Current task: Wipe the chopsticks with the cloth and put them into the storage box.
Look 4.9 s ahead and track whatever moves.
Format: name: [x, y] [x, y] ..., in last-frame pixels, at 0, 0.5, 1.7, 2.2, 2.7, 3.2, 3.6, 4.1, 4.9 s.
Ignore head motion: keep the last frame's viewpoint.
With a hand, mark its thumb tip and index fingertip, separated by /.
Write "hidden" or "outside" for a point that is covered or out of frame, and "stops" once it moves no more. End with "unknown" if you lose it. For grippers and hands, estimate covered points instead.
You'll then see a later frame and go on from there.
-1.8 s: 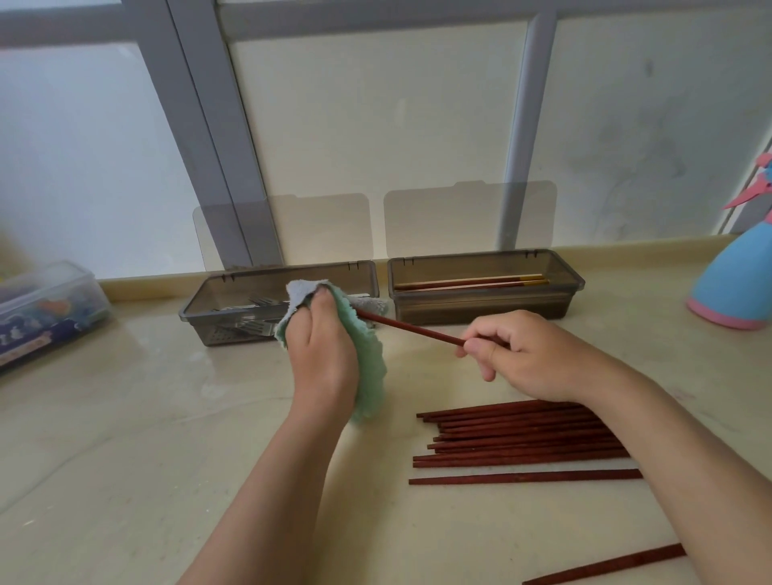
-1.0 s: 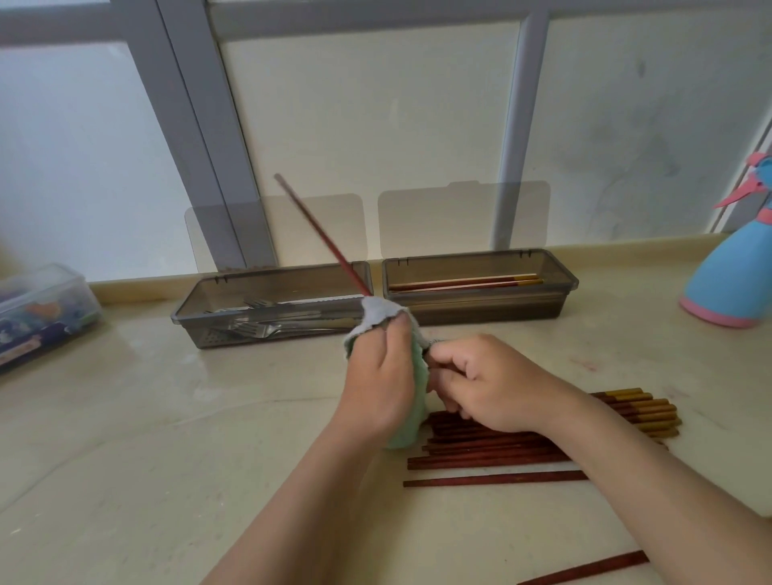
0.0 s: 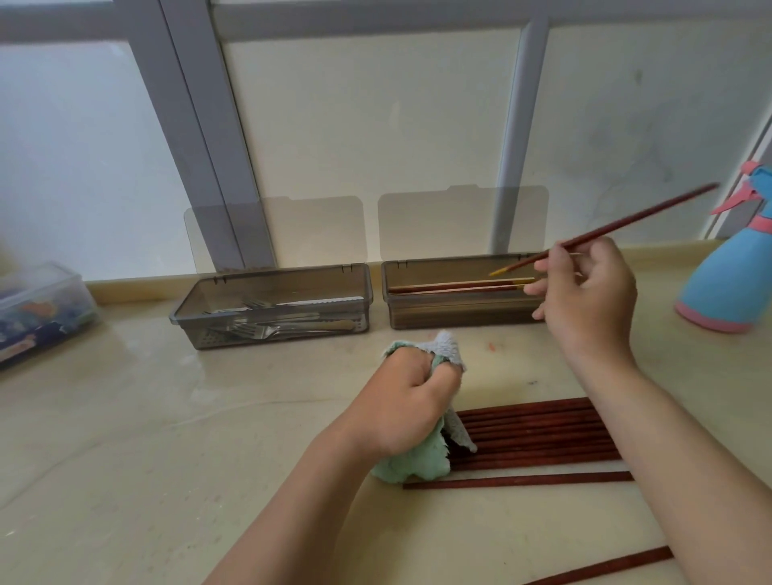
green and grey cloth: [428, 434] [428, 430] [390, 367] [390, 365] [406, 363] [370, 352] [390, 358] [404, 373] [427, 435]
red chopstick with gold end: [603, 230] [504, 286] hidden hidden hidden hidden hidden hidden hidden
red chopstick with gold end: hidden hidden [521, 410] [493, 342] [448, 333] [441, 340] [384, 328] [375, 303] [567, 237]
left hand: [454, 369]/[422, 399] [454, 370]/[420, 396] [373, 309]/[392, 366] [377, 305]/[385, 350] [389, 307]/[417, 339] [332, 292]/[362, 316] [353, 291]/[406, 319] [412, 320]/[421, 359] [461, 374]/[422, 410]
right hand: [561, 248]/[555, 253] [505, 286]/[510, 302] [476, 401]/[474, 406] [469, 330]/[466, 341] [443, 329]/[436, 335] [445, 340]/[426, 348] [431, 349]/[420, 362] [438, 326]/[435, 352] [547, 252]/[533, 241]

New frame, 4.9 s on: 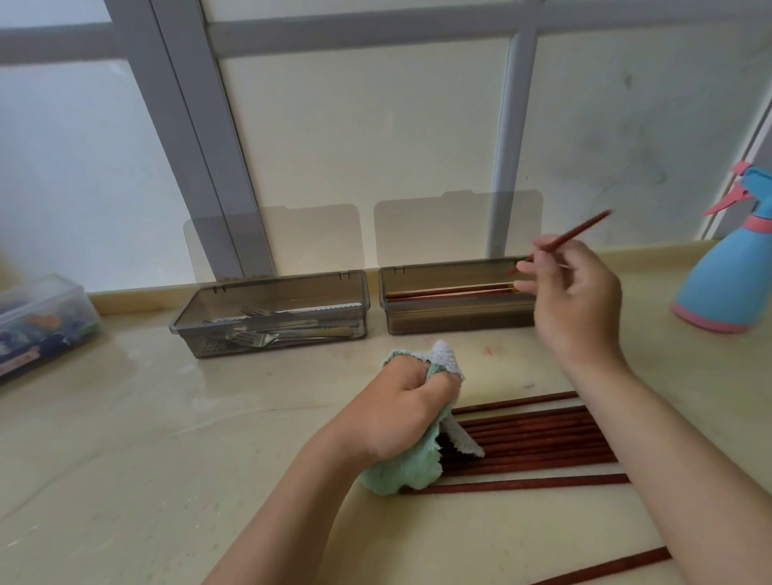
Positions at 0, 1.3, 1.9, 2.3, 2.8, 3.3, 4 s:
green and grey cloth: [422, 440] [385, 370] [405, 375] [371, 359] [393, 376] [435, 450] [417, 438]
red chopstick with gold end: [516, 402] [489, 340] [431, 355] [440, 349] [345, 309] [477, 325] [498, 282]
left hand: [455, 379]/[417, 415] [366, 313]/[389, 345] [386, 308]/[404, 362] [327, 294]/[372, 314] [375, 310]/[397, 350] [472, 381]/[437, 417] [443, 367]/[410, 404]
right hand: [539, 257]/[525, 246] [480, 334]/[475, 341] [425, 353]/[425, 358] [436, 349]/[426, 350] [426, 346]/[420, 356] [480, 298]/[472, 305] [499, 284]/[496, 287]

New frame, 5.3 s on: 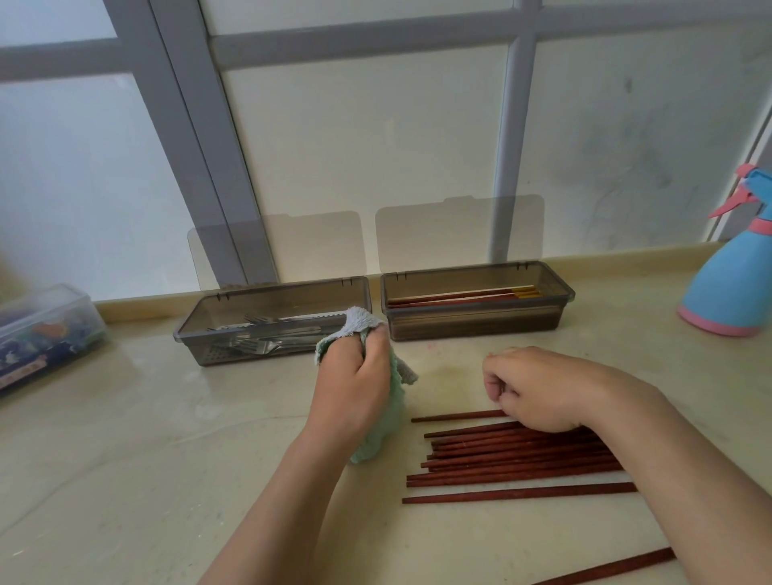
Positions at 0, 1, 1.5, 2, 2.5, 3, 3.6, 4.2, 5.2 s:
green and grey cloth: [390, 384] [368, 373] [399, 378] [357, 366] [419, 428] [430, 450] [423, 428] [397, 387] [393, 381]
red chopstick with gold end: [513, 413] [489, 320] [427, 361] [399, 343] [423, 356] [515, 302] [493, 295] hidden hidden
red chopstick with gold end: [513, 426] [513, 426] [513, 426] [513, 426] [513, 426] [513, 426] [513, 426] [518, 423] [476, 357]
left hand: [379, 324]/[373, 374] [338, 311]/[367, 341] [369, 309]/[394, 360] [316, 305]/[357, 326] [443, 360]/[445, 404] [458, 386]/[423, 418] [435, 362]/[406, 399] [390, 337]/[385, 385] [384, 317]/[406, 359]
right hand: [500, 394]/[489, 401] [493, 319]/[491, 326] [423, 359]/[422, 365] [436, 357]/[426, 363] [442, 330]/[432, 343] [529, 284]/[519, 287] [499, 292]/[493, 277] [490, 418]/[486, 416] [463, 350]/[457, 357]

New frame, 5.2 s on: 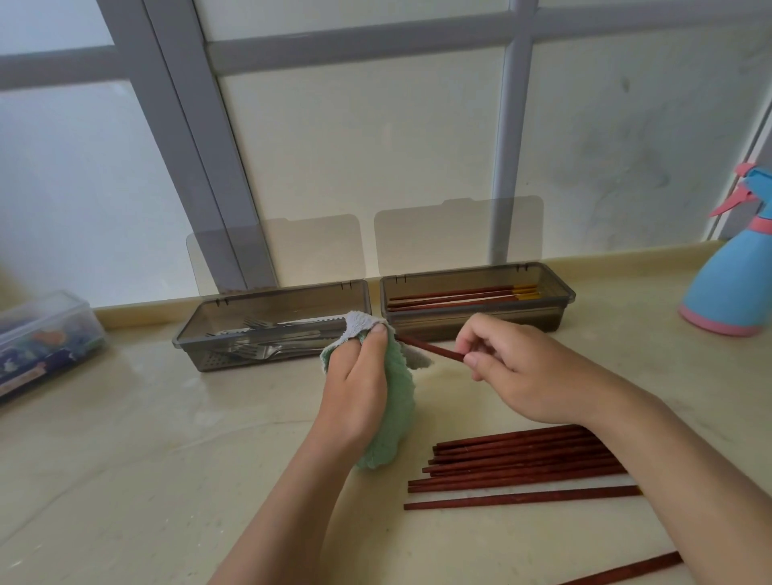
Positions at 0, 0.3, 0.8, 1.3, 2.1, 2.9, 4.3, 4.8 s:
green and grey cloth: [393, 386] [405, 386] [369, 375] [408, 423] [435, 471] [423, 448] [391, 394] [409, 394]
red chopstick with gold end: [476, 361] [432, 375] [411, 361] [413, 379] [506, 311] [481, 297] hidden hidden
red chopstick with gold end: [531, 432] [531, 432] [531, 432] [531, 432] [531, 432] [531, 432] [511, 393] [438, 366]
left hand: [384, 322]/[406, 363] [386, 320]/[405, 367] [332, 313]/[362, 336] [440, 365]/[435, 407] [470, 413]/[442, 440] [451, 386]/[424, 417] [379, 338]/[375, 373] [394, 326]/[412, 377]
right hand: [464, 353]/[458, 360] [426, 369]/[428, 377] [444, 367]/[430, 384] [439, 329]/[425, 350] [511, 289]/[507, 290] [498, 299]/[501, 290] [492, 376]/[488, 385] [432, 360]/[430, 365]

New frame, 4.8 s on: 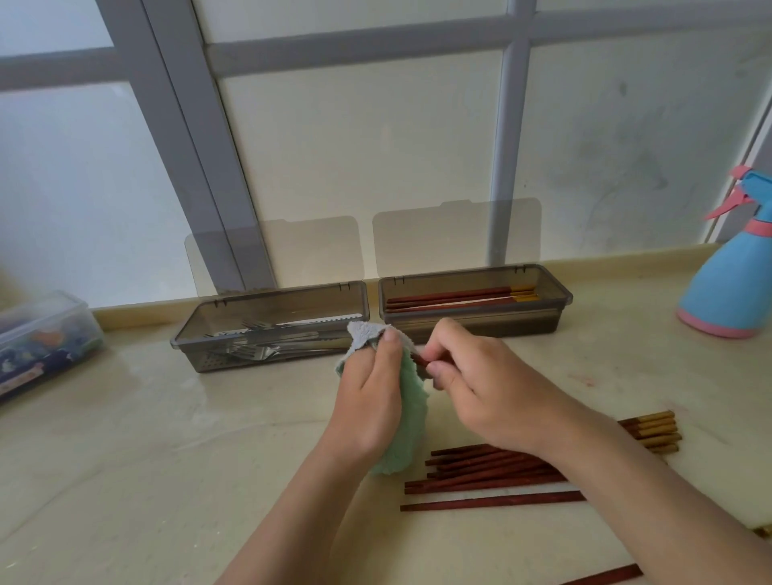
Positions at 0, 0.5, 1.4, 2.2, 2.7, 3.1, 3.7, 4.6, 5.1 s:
green and grey cloth: [407, 396] [403, 393] [423, 448] [399, 407] [395, 391] [398, 368] [402, 381] [385, 373] [415, 448]
red chopstick with gold end: [434, 368] [383, 350] [438, 363] [474, 276] hidden hidden hidden hidden hidden
red chopstick with gold end: hidden hidden hidden [531, 440] [531, 440] [543, 443] [445, 342] [391, 342] [437, 376]
left hand: [391, 328]/[409, 379] [376, 327]/[405, 373] [458, 386]/[433, 433] [400, 344]/[386, 381] [391, 322]/[425, 360] [391, 309]/[396, 342] [395, 328]/[425, 347] [369, 314]/[411, 345] [448, 395]/[420, 426]
right hand: [429, 362]/[427, 367] [419, 369]/[424, 384] [436, 330]/[421, 345] [484, 273]/[472, 274] [482, 359]/[473, 363] [498, 435]/[493, 439] [437, 341]/[428, 346] [433, 361]/[432, 380] [444, 339]/[436, 351]

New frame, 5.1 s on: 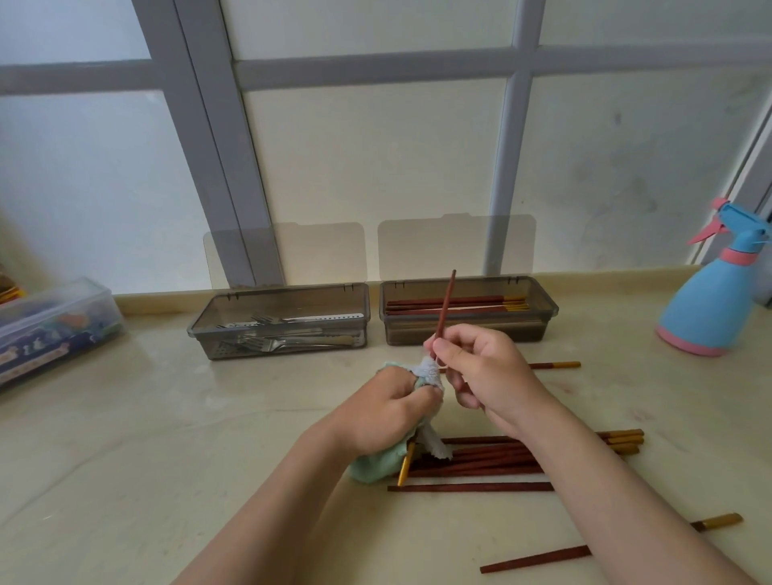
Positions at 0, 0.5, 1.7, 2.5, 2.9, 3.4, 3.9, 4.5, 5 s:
green and grey cloth: [404, 437] [388, 427] [375, 388] [395, 397] [396, 397] [399, 442] [402, 443] [393, 410] [392, 408]
red chopstick with gold end: [427, 374] [561, 263] hidden hidden hidden hidden hidden hidden hidden
red chopstick with gold end: [501, 367] [501, 367] [488, 356] [393, 356] [375, 338] [415, 384] [456, 346] [495, 299] [476, 319]
left hand: [436, 392]/[409, 418] [406, 378]/[385, 404] [362, 337]/[390, 361] [385, 339]/[398, 376] [382, 338]/[394, 373] [434, 381]/[415, 413] [438, 390]/[408, 417] [392, 352]/[373, 384] [393, 351]/[372, 385]
right hand: [436, 342]/[428, 352] [555, 272]/[546, 271] [500, 354]/[497, 365] [413, 373]/[411, 377] [409, 381]/[416, 394] [428, 347]/[425, 368] [487, 315]/[475, 319] [487, 298]/[484, 294] [476, 320]/[474, 328]

